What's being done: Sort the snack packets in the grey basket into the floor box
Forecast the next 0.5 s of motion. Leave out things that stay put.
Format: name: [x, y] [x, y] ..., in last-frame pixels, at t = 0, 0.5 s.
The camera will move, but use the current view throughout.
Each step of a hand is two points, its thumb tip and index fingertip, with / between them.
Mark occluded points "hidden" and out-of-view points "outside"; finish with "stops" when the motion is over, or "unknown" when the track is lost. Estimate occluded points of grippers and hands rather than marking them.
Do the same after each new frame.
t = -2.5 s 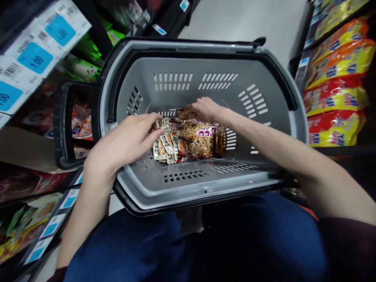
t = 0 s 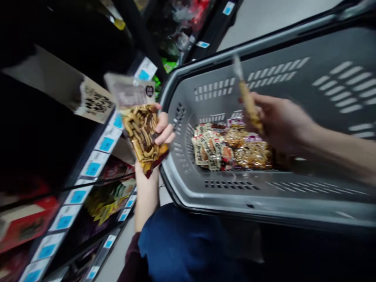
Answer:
purple-and-white noodle snack packet: [139, 125] [132, 131]
left hand: [148, 105]/[164, 107] [138, 111]/[151, 113]

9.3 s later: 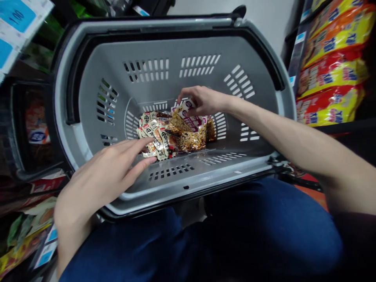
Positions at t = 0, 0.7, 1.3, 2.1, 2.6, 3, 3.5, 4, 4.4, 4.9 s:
purple-and-white noodle snack packet: [181, 116] [185, 131] [157, 126] [132, 106] [126, 110] [104, 109] [99, 104] [146, 120] [135, 119] [119, 118]
purple-and-white noodle snack packet: hidden hidden hidden hidden hidden [156, 114] [160, 107] [159, 131] [159, 114] [156, 133]
left hand: [156, 160]/[155, 139] [155, 160]/[154, 139] [151, 151]/[132, 106] [120, 137]/[120, 115] [126, 139]/[98, 111] [113, 133]/[101, 117] [108, 131]/[92, 116] [139, 161]/[157, 142] [160, 180]/[165, 152] [136, 149]/[126, 139]
right hand: [189, 116]/[179, 104] [189, 134]/[188, 133] [167, 103]/[171, 105] [169, 136]/[168, 132] [166, 133]/[165, 134] [172, 123]/[168, 114] [166, 140]/[165, 122] [160, 152]/[151, 139] [159, 150]/[150, 140] [154, 153]/[148, 133]

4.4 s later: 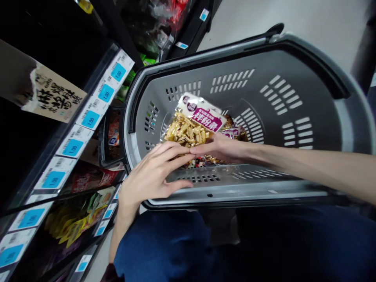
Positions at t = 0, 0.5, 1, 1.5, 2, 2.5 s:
purple-and-white noodle snack packet: [174, 129] [163, 128] [152, 128] [158, 130] stops
purple-and-white noodle snack packet: [193, 125] [189, 140] [203, 131] [196, 128] [194, 130] [195, 131]
left hand: [190, 181]/[196, 156] [173, 152]/[167, 144] [147, 139]/[155, 136] [149, 139]/[156, 138] stops
right hand: [192, 155]/[183, 146] [187, 157]/[182, 140] [193, 138]/[191, 131] [193, 154]/[188, 141] [191, 153]/[187, 142] [194, 154]/[183, 141]

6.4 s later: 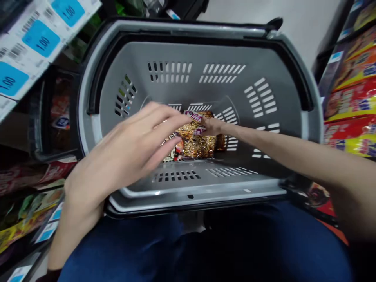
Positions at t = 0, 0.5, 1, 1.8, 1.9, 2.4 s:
pair of purple-and-white noodle snack packets: hidden [191, 123] [186, 123] [164, 121] [165, 117] [151, 118]
left hand: [168, 148]/[183, 129] [160, 149]/[161, 129] [161, 150]/[162, 130] [155, 131]/[126, 85] [155, 133]/[129, 87] [135, 122]/[112, 86]

